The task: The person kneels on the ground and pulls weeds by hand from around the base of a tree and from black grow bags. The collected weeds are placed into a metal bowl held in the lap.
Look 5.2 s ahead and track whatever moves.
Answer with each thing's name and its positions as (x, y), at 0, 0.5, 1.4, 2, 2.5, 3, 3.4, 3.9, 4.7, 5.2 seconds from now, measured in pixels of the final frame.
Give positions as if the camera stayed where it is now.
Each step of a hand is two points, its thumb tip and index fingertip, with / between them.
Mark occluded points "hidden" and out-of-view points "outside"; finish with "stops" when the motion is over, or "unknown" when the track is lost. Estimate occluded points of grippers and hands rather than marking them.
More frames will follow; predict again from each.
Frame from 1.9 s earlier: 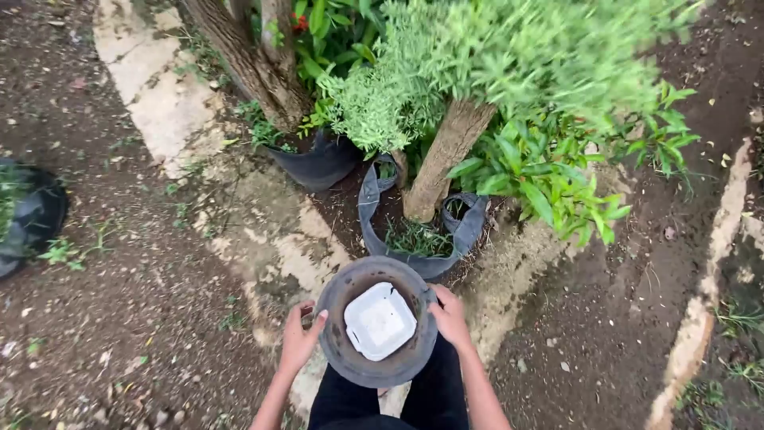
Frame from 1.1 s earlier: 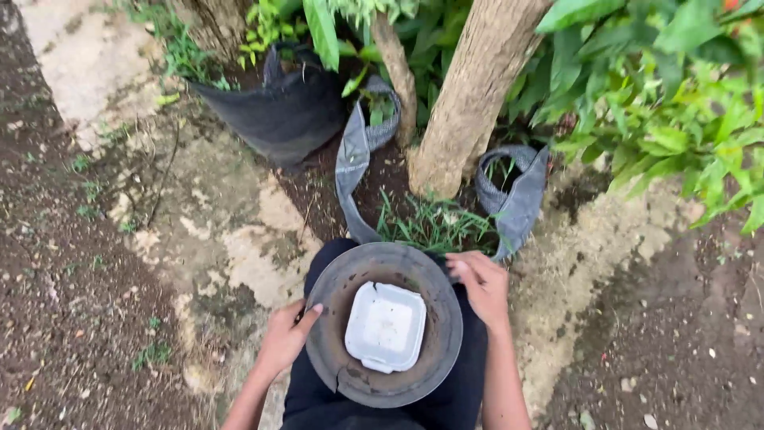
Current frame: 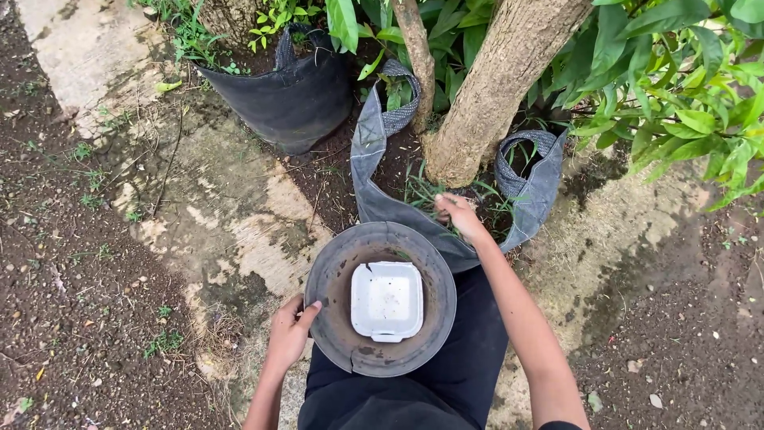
round gray bowl with white insert: (381, 299) (421, 302) (432, 300) (413, 309) (410, 303) (410, 302) (412, 305) (432, 302) (429, 309) (419, 316)
large clump of grassy weeds: (439, 201) (566, 162) (422, 279) (406, 312) (403, 306) (404, 305) (406, 306) (420, 305) (420, 317) (409, 321)
small tuft of grassy weeds: (503, 226) (503, 226) (503, 226) (492, 232) (499, 199) (511, 208) (514, 212) (580, 117) (433, 299) (424, 304)
left hand: (316, 307)/(310, 294) (357, 311)/(352, 308) (366, 306)/(360, 308) (346, 315)/(343, 318) (344, 312)/(344, 309) (343, 311)/(341, 318) (342, 315)/(343, 319) (365, 307)/(359, 309) (361, 311)/(358, 320) (354, 323)/(352, 314)
right hand: (437, 198)/(437, 206) (580, 152)/(578, 154) (438, 283)/(429, 268) (504, 237)/(450, 213) (458, 189)/(462, 205) (496, 184)/(497, 204) (507, 193)/(505, 215) (560, 107)/(566, 148) (475, 219)/(476, 209) (495, 247)/(498, 251)

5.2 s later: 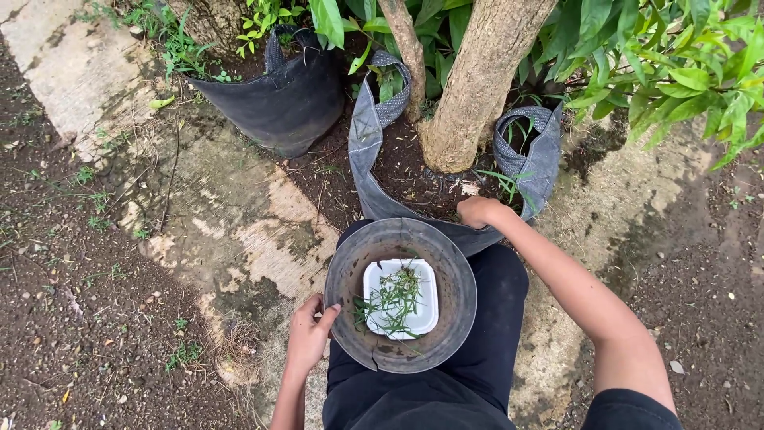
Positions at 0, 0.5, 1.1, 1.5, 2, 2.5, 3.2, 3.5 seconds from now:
round gray bowl with white insert: (400, 295) (409, 300) (414, 294) (410, 296) (412, 288) (404, 277) (403, 279) (402, 273)
large clump of grassy weeds: (392, 301) (400, 305) (404, 300) (401, 303) (401, 297) (392, 287) stops
small tuft of grassy weeds: (403, 282) (410, 287) (416, 282) (413, 285) (411, 278) (402, 268) stops
left hand: (335, 309)/(333, 300) (342, 310)/(341, 307) (348, 306)/(346, 306) (344, 309)/(342, 304) (345, 301)/(341, 309) (336, 295)/(335, 299) (334, 294)/(332, 301) (333, 289)/(333, 294)
right hand: (475, 219)/(479, 223) (466, 159)/(481, 175) (467, 206)/(477, 205) (485, 203)/(493, 210) (461, 141)/(464, 158) (451, 181)/(464, 172) (480, 189)/(478, 189) (453, 168)/(445, 174)

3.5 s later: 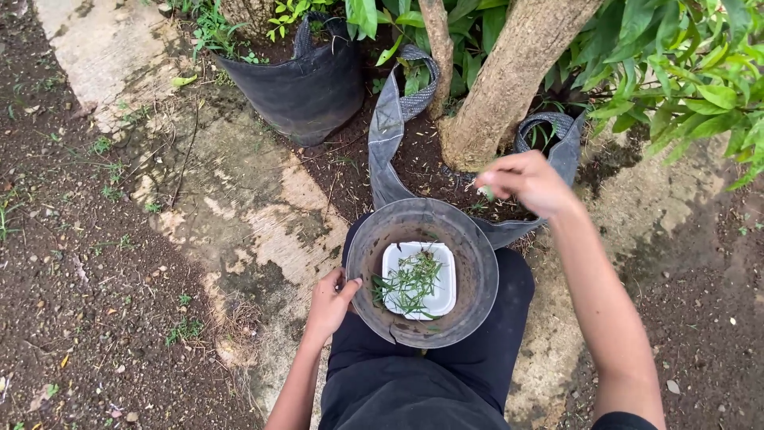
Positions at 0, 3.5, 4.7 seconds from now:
round gray bowl with white insert: (421, 274) (181, 214) (194, 223)
large clump of grassy weeds: (408, 283) (199, 222) (193, 230)
long-bladed green weed: hidden (241, 113) (283, 100)
left hand: (353, 280)/(352, 285) (137, 271)/(136, 258) (142, 268)/(144, 260)
right hand: (488, 177)/(480, 181) (526, 218)/(549, 254) (266, 104)/(269, 119)

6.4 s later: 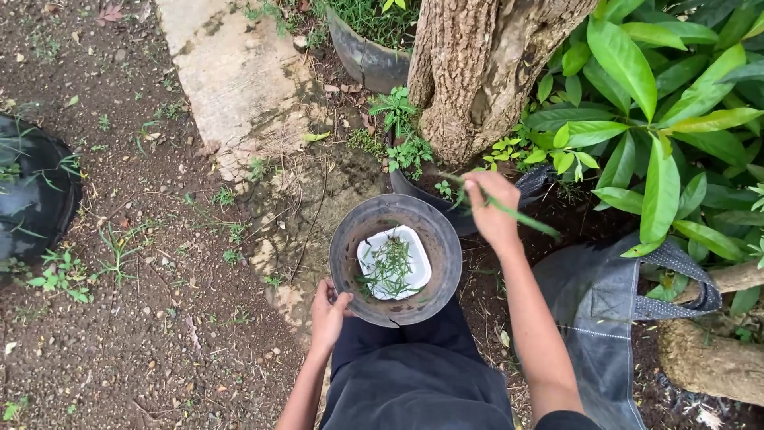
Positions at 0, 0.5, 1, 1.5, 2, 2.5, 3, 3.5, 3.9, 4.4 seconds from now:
round gray bowl with white insert: (395, 260) (384, 258) (381, 258) (389, 260) (384, 259) (387, 260) (392, 260) (390, 261) (373, 264) (371, 263)
large clump of grassy weeds: (389, 269) (381, 264) (378, 264) (385, 267) (382, 265) (385, 267) (388, 267) (385, 268) (370, 270) (368, 269)
long-bladed green weed: (504, 208) (393, 268) (392, 268) (399, 270) (397, 269) (400, 271) (404, 272) (402, 272) (387, 273) (385, 271)
broad-leaved weed sprig: (409, 153) (409, 153) (409, 153) (409, 153) (409, 153) (409, 153) (409, 153) (409, 153) (409, 153) (399, 171)
left hand: (348, 295)/(341, 290) (339, 299)/(335, 292) (335, 300)/(333, 292) (342, 298)/(339, 293) (339, 301)/(336, 295) (340, 301)/(338, 294) (344, 299)/(341, 295) (344, 299)/(341, 293) (330, 307)/(328, 299) (328, 307)/(325, 301)
right hand: (466, 184)/(458, 181) (437, 188)/(439, 177) (465, 178)/(456, 175) (440, 201)/(436, 191) (435, 203)/(460, 205) (451, 191)/(463, 204) (455, 183)/(460, 190) (415, 193)/(412, 181) (396, 183)/(387, 146) (402, 162)/(399, 170)

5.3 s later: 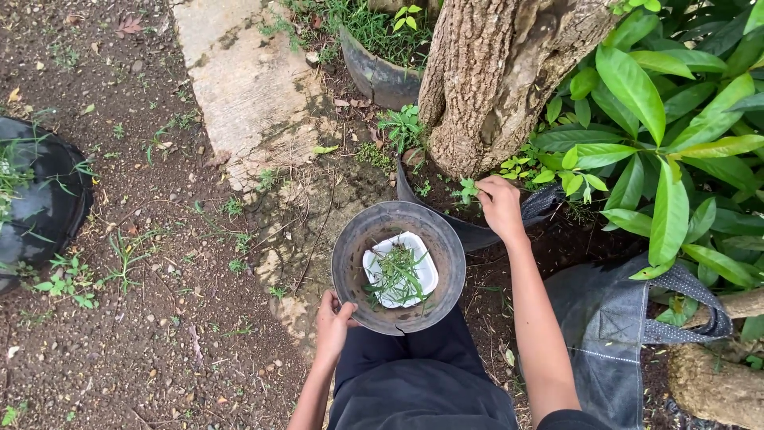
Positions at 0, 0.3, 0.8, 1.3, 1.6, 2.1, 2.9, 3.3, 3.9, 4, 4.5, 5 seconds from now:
round gray bowl with white insert: (399, 268) (399, 267) (395, 266) (387, 270) (387, 271) (386, 271) (381, 269) (381, 268) (392, 269) (391, 269) (388, 261) (388, 260)
large clump of grassy weeds: (395, 276) (396, 275) (390, 277) (382, 281) (382, 282) (380, 282) (375, 280) (376, 278) (386, 280) (384, 280) (385, 274) (383, 271)
broad-leaved weed sprig: (467, 191) (424, 230) (380, 283) (366, 287) (364, 287) (362, 289) (357, 284) (356, 282) (367, 286) (366, 286) (364, 280) (360, 272)
right hand: (479, 196)/(475, 184) (441, 236)/(418, 218) (433, 233)/(418, 220) (425, 196)/(420, 192) (429, 197)/(422, 194) (428, 194)/(423, 189) (411, 192)/(407, 189) (422, 191)/(417, 189) (444, 198)/(442, 194) (433, 202)/(430, 197) (416, 183)/(414, 177) (427, 187)/(429, 180)

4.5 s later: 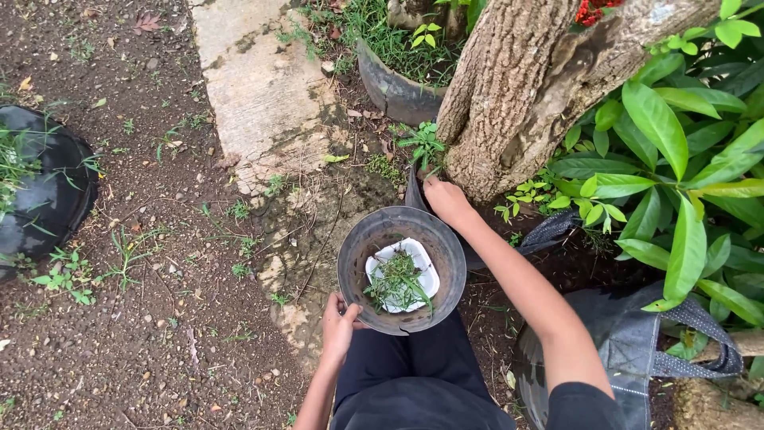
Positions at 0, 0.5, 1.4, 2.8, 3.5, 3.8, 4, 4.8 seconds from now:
round gray bowl with white insert: (401, 270) (400, 269) (391, 259) (389, 260) (378, 264) (380, 259) (380, 258) (373, 257)
large clump of grassy weeds: (396, 283) (394, 280) (385, 270) (385, 271) (375, 275) (378, 270) (379, 270) (373, 265)
long-bladed green weed: (420, 290) (419, 287) (411, 278) (411, 279) (403, 280) (405, 277) (405, 275) (399, 271)
broad-leaved weed sprig: (382, 290) (380, 287) (371, 278) (370, 280) (361, 283) (362, 279) (364, 279) (358, 273)
narrow-leaved weed rosette: (423, 142) (423, 142) (423, 142) (450, 140) (416, 221) (412, 222) (409, 223) (414, 209)
small brown lump: hidden hidden hidden (428, 200) (432, 188) (401, 229) (372, 237) (366, 233)
left hand: (356, 308)/(354, 302) (356, 307)/(353, 301) (352, 298)/(345, 293) (349, 301)/(346, 296) (339, 309)/(337, 304) (341, 303)/(339, 297) (342, 301)/(340, 297) (337, 300)/(334, 295)
right hand: (432, 193)/(432, 187) (442, 197)/(445, 190) (422, 197)/(409, 194) (438, 180)/(439, 183) (438, 197)/(436, 195) (405, 223)/(396, 209) (406, 177)/(403, 164) (418, 159)/(423, 155)

